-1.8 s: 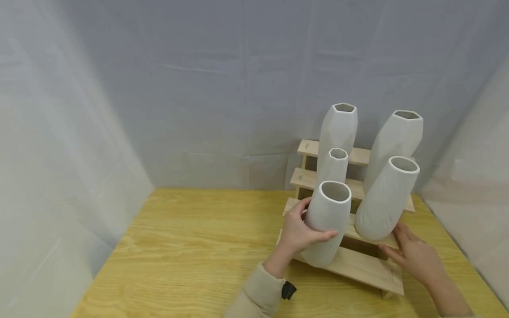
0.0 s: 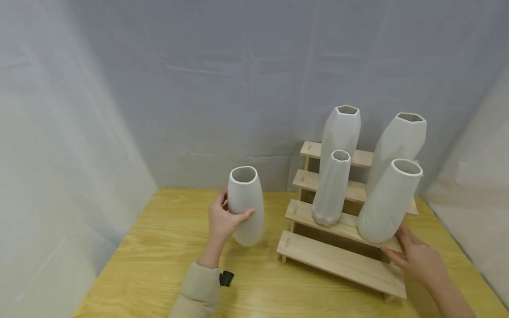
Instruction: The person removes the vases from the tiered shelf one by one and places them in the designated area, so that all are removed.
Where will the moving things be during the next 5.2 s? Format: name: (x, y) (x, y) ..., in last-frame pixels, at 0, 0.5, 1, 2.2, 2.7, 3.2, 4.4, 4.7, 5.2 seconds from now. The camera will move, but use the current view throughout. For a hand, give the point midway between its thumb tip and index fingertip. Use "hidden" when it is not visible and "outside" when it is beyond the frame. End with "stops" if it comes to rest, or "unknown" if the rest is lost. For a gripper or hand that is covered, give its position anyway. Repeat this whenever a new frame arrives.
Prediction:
smooth rounded white vase: (246, 206) (222, 202) (198, 197) (162, 196) (156, 195) (151, 198) (146, 200) stops
left hand: (239, 198) (215, 194) (192, 190) (156, 187) (150, 187) (146, 189) (140, 191) stops

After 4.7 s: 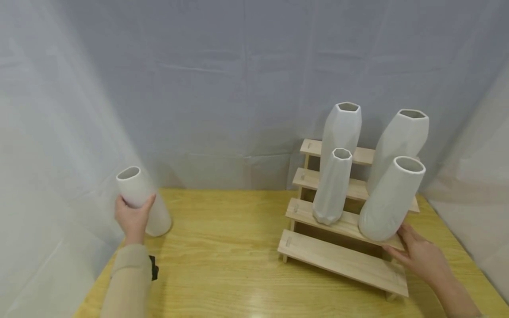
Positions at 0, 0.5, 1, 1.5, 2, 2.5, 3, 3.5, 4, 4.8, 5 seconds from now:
left hand: (138, 192) (136, 191) (136, 192) (157, 191) (192, 190) (222, 190) (243, 190) (263, 190) (285, 191) (315, 189) (320, 188)

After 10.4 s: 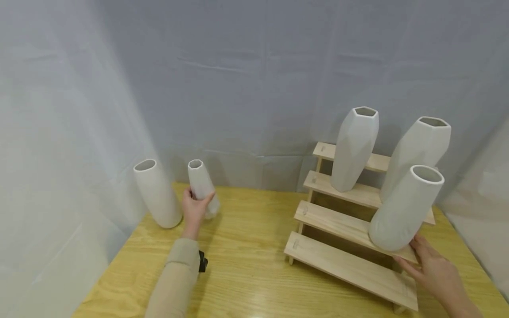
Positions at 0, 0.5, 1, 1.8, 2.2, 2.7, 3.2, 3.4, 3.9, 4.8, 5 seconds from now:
slim faceted white vase: (204, 188) (198, 193) (195, 195) stops
left hand: (200, 189) (195, 192) (191, 194) (190, 196) (190, 196) (188, 196) (187, 201) (186, 202) (201, 201) (255, 197) (267, 195)

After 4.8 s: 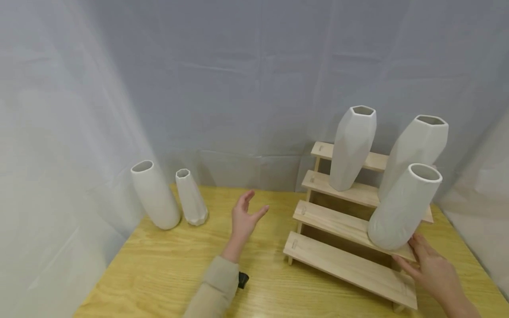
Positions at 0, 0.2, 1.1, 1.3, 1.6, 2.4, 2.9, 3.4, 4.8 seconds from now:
wide tapered white vase: (404, 207) (404, 207) (404, 207) (404, 207) (404, 207) (404, 207) (407, 207) (408, 207) (380, 203)
left hand: (254, 197) (266, 195) (318, 195) (327, 198) (342, 202) (379, 210) (389, 207) (393, 206) (368, 203)

